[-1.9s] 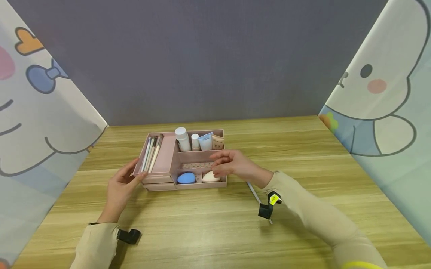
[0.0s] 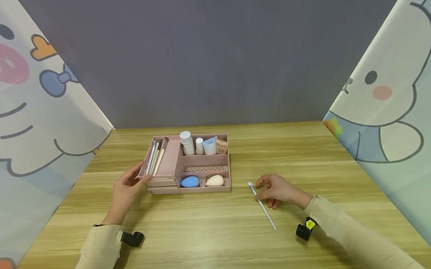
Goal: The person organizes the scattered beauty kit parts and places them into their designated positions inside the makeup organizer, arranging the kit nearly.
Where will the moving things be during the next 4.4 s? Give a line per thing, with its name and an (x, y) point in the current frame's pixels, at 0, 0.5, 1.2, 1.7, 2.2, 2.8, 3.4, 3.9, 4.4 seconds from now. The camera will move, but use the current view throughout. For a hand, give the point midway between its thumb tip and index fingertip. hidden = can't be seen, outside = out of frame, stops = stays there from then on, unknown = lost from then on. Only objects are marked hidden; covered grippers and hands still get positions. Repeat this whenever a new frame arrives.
slim pale blue makeup brush: (263, 206) (264, 205) (265, 205) (261, 199) (253, 195) (238, 188) (220, 184) (204, 177) (190, 171)
right hand: (257, 197) (257, 201) (257, 202) (254, 195) (247, 190) (232, 182) (214, 177) (198, 169) (185, 162)

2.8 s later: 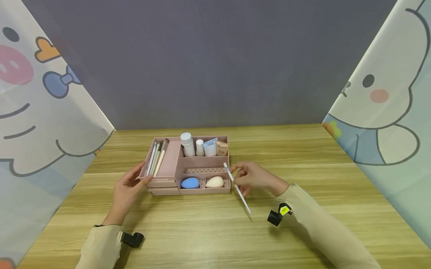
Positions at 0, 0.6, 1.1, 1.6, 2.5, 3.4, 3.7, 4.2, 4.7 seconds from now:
slim pale blue makeup brush: (238, 188) (220, 184) (204, 178) (191, 172) (173, 157) (169, 152) (168, 153) (163, 160) (163, 160)
right hand: (232, 182) (214, 178) (198, 170) (185, 163) (170, 148) (166, 144) stops

